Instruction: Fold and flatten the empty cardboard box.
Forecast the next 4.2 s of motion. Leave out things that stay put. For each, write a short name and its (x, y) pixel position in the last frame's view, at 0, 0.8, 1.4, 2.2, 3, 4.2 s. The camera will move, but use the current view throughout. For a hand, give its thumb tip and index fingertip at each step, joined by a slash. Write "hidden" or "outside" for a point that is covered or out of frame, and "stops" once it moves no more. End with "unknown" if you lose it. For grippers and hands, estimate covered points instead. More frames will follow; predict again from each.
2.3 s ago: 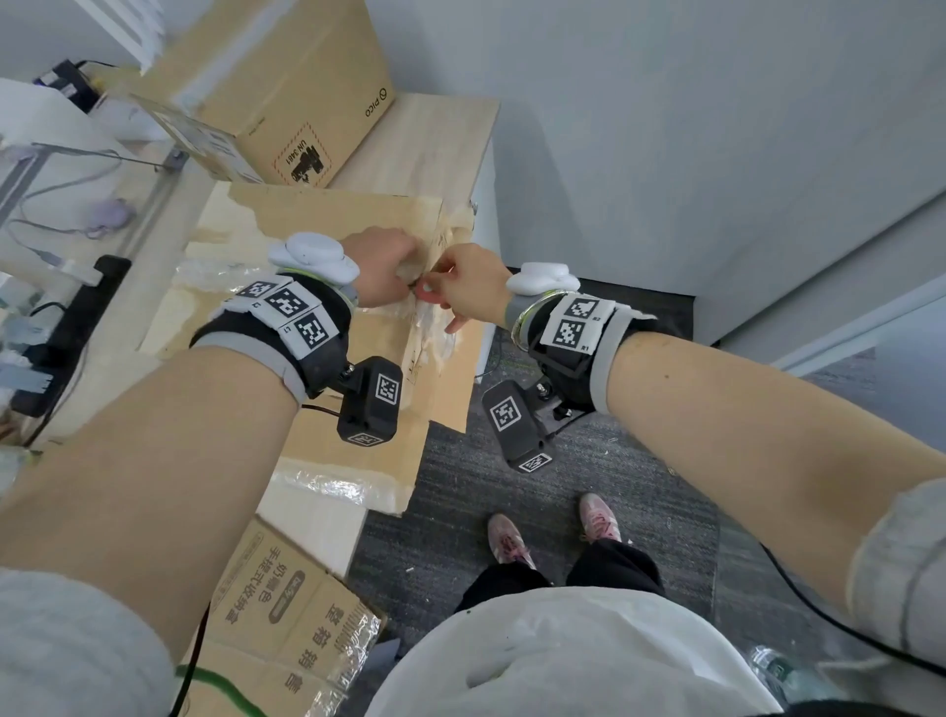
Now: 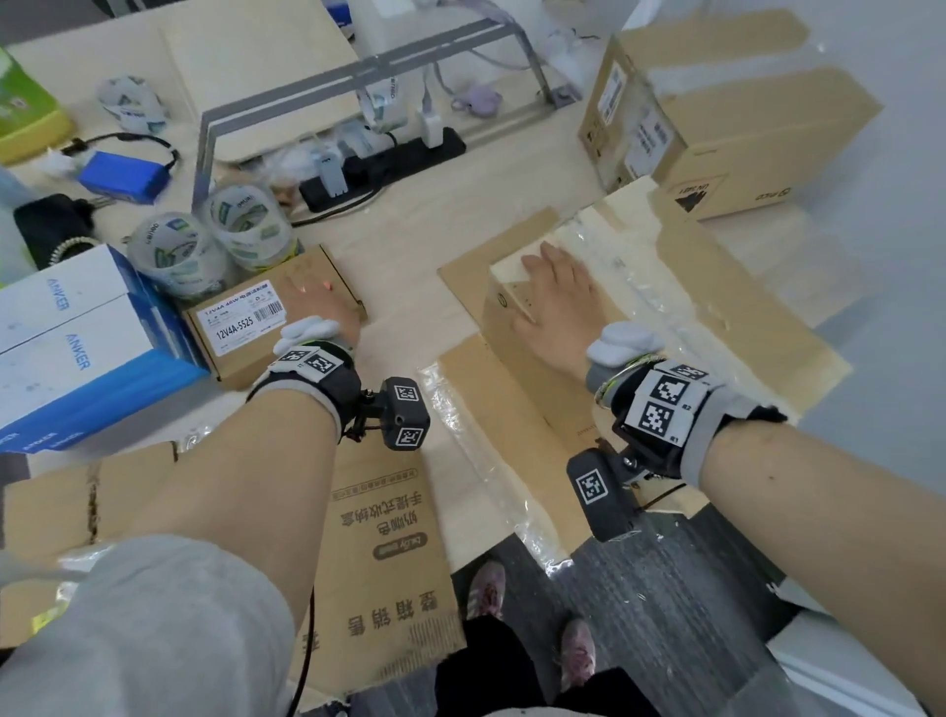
open PICO cardboard box with torn flaps: (636, 333) (618, 372) (640, 370) (841, 485) (771, 448) (677, 398)
left hand: (334, 306)/(320, 286) (591, 309)/(611, 290) (609, 263)/(645, 230) (714, 439)/(707, 398) (742, 514)/(668, 449) (613, 393)/(615, 329)
right hand: (513, 306)/(528, 256) (580, 377)/(657, 328) (676, 344)/(697, 290) (917, 457)/(876, 488) (796, 587)/(750, 434) (729, 350)/(708, 327)

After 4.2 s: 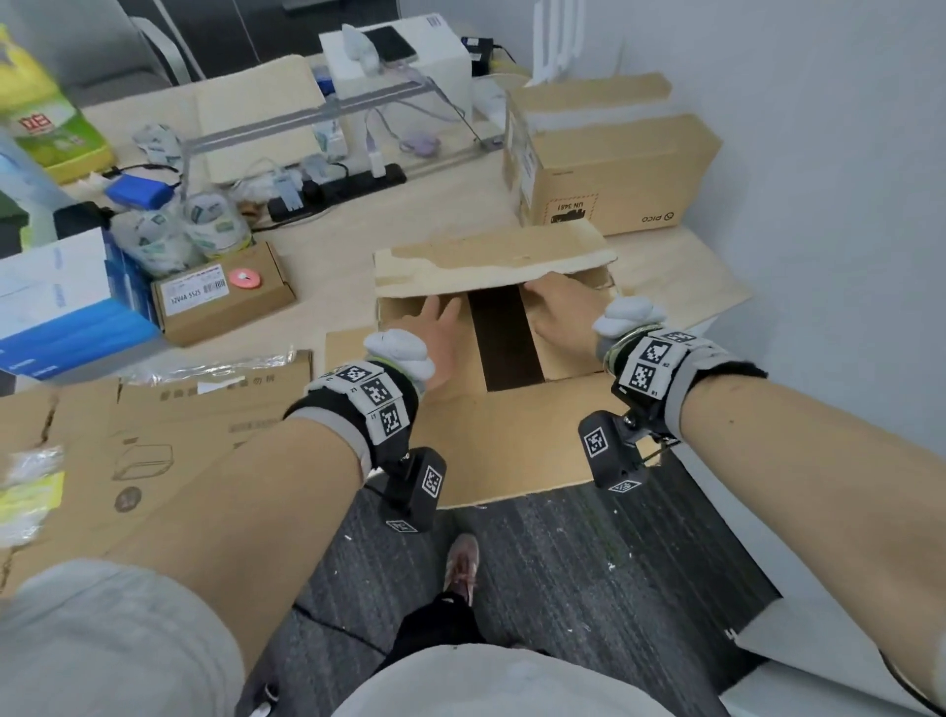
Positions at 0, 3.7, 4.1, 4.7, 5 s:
open PICO cardboard box with torn flaps: (500, 355) hidden hidden (418, 311) (430, 309)

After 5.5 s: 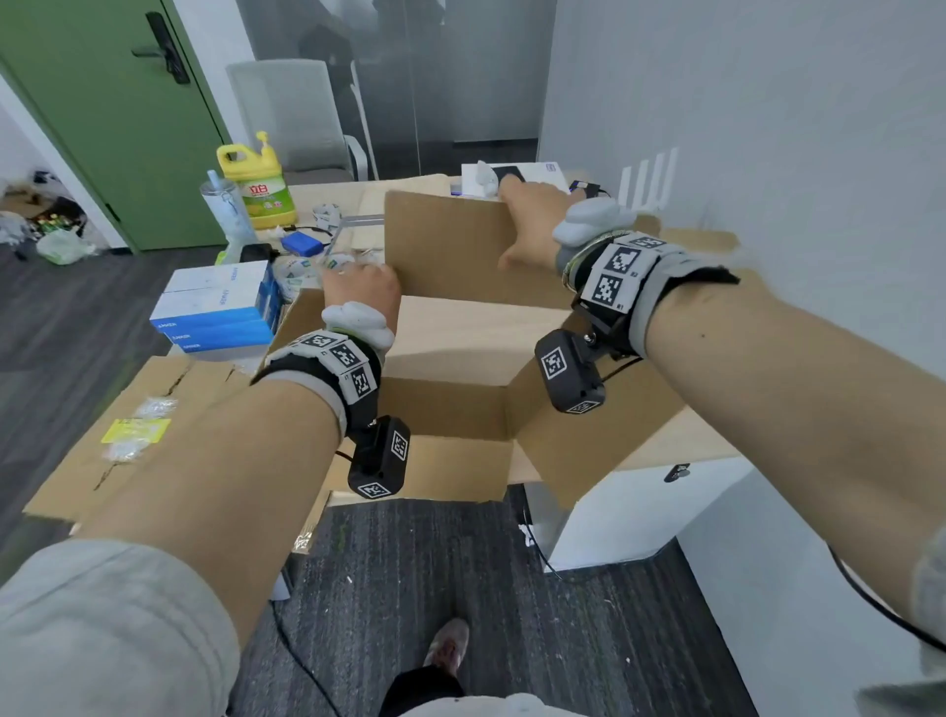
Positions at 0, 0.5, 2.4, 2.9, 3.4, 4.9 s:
open PICO cardboard box with torn flaps: (473, 362) (487, 394) (465, 405) (460, 408) (463, 424) (462, 396)
left hand: (368, 290)/(378, 302) (389, 298)/(388, 293) unknown
right hand: (502, 264)/(514, 211) (559, 298)/(542, 293) (569, 453)/(548, 417) (535, 459)/(534, 409) (519, 510)/(535, 461) (580, 387)/(615, 381)

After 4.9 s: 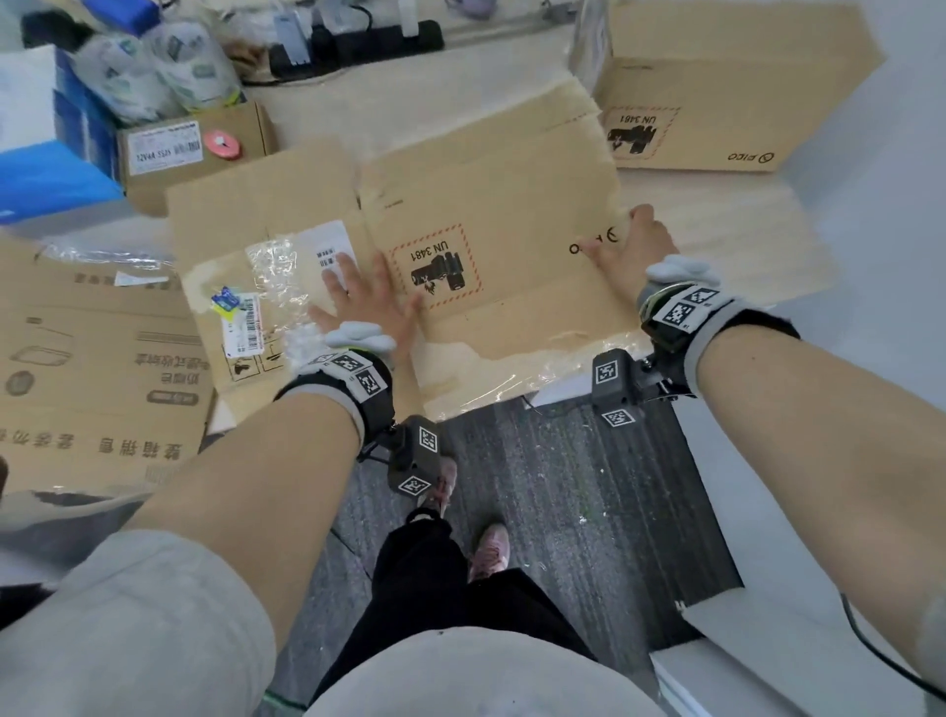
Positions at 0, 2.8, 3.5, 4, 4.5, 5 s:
open PICO cardboard box with torn flaps: (414, 266) (437, 288) (458, 270) (498, 254) stops
flattened carton with Chinese print and yellow label: (89, 370) (89, 370) (89, 370) (89, 370) (65, 360) (35, 345)
left hand: (422, 275)/(366, 243) (388, 381)/(391, 321) unknown
right hand: (580, 237)/(628, 222) (487, 321)/(490, 282) (249, 360)/(240, 310) (156, 423)/(187, 376) (145, 431)/(183, 370) (89, 354)/(53, 301)

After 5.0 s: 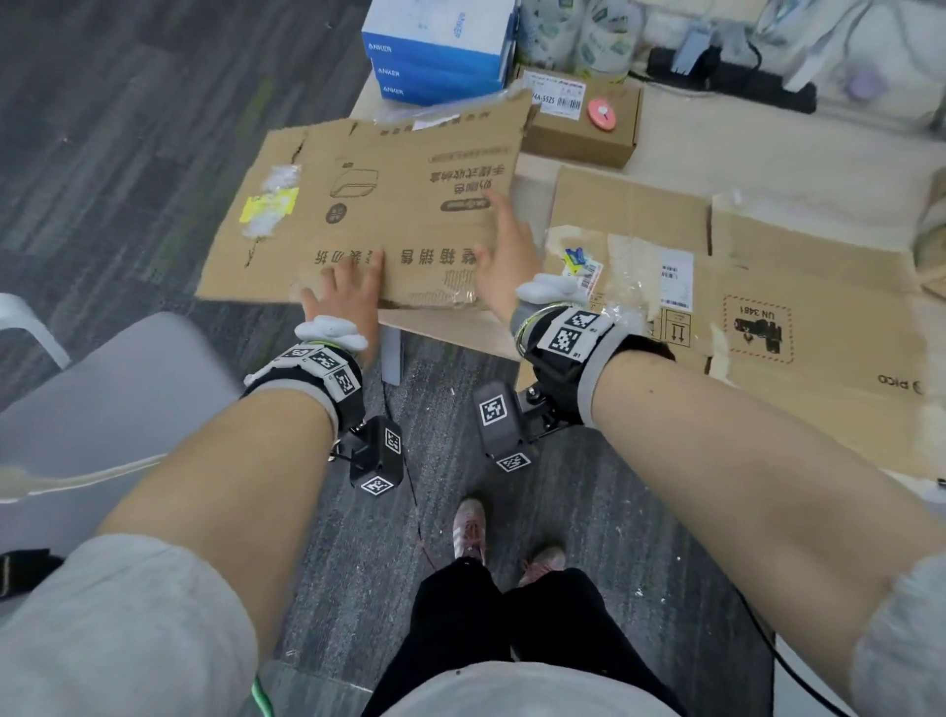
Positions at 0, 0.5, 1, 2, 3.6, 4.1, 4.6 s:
open PICO cardboard box with torn flaps: (724, 318) (724, 318) (724, 318) (724, 318) (624, 375) (592, 397) (553, 412)
flattened carton with Chinese print and yellow label: (370, 207) (496, 216) (601, 242) (725, 316) (748, 258) (692, 284) (623, 297)
left hand: (371, 302)/(370, 248) (492, 308)/(532, 248) (663, 317)/(721, 247) (735, 351)/(698, 323) (618, 217)/(522, 202) (554, 252)/(478, 248) (551, 263)/(500, 247)
right hand: (487, 245)/(487, 191) (679, 263)/(696, 251) (869, 261)/(879, 267) (916, 399)/(944, 392) outside (873, 334)/(866, 380) (766, 357)/(789, 377)

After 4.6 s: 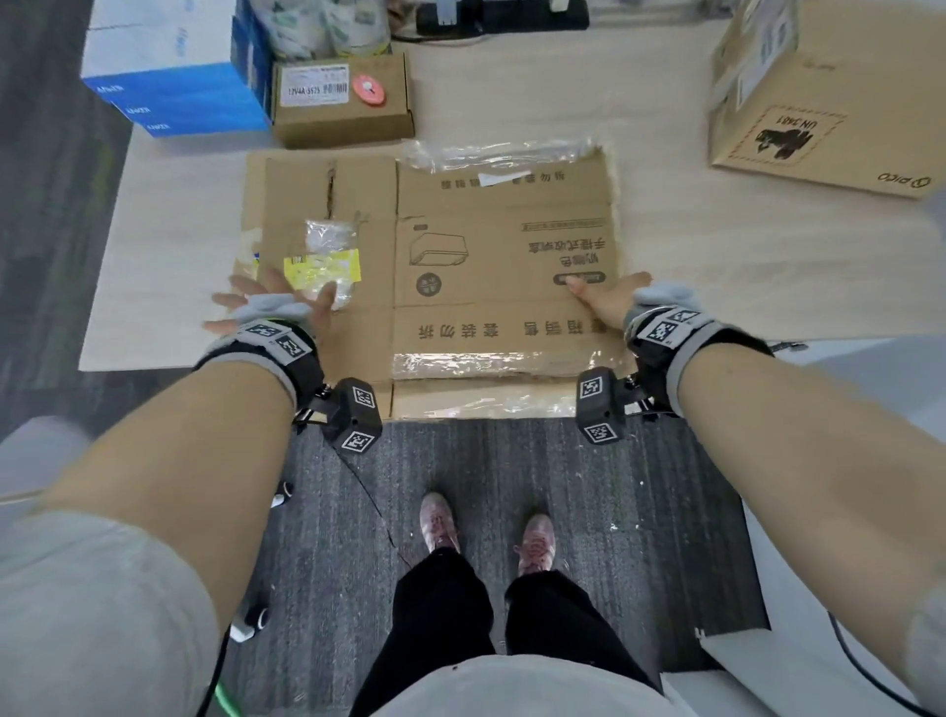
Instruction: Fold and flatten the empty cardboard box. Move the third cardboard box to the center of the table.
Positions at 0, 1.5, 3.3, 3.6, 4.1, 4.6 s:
open PICO cardboard box with torn flaps: (436, 393) (291, 388) (404, 366) stops
flattened carton with Chinese print and yellow label: (429, 266) (301, 259) (293, 231) stops
left hand: (322, 258)/(298, 255) (277, 297)/(244, 284) (392, 13)/(401, 24) unknown
right hand: (576, 282)/(614, 293) (426, 277)/(459, 250) (572, 179)/(581, 152) (577, 184)/(591, 155) (783, 61)/(815, 6) outside

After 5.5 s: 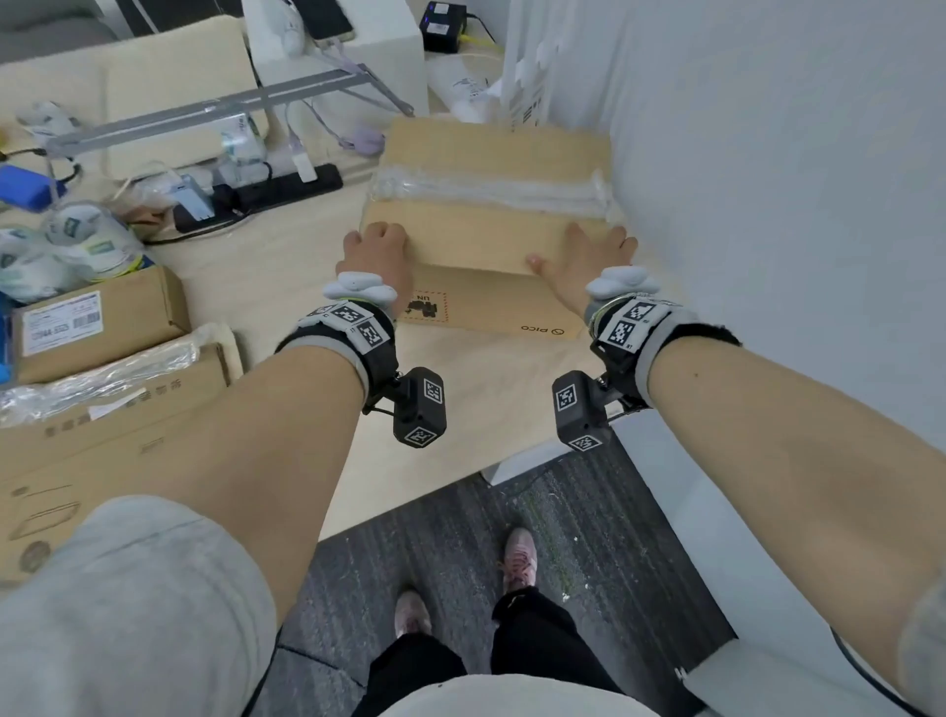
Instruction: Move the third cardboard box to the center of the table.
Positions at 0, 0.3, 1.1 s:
taped-shut PICO cardboard box: (491, 219) (455, 245) (424, 259)
left hand: (383, 268)/(396, 244) (350, 302)/(365, 274) (445, 311)/(396, 275)
right hand: (530, 258)/(573, 241) (479, 314)/(517, 291) (473, 324)/(484, 293)

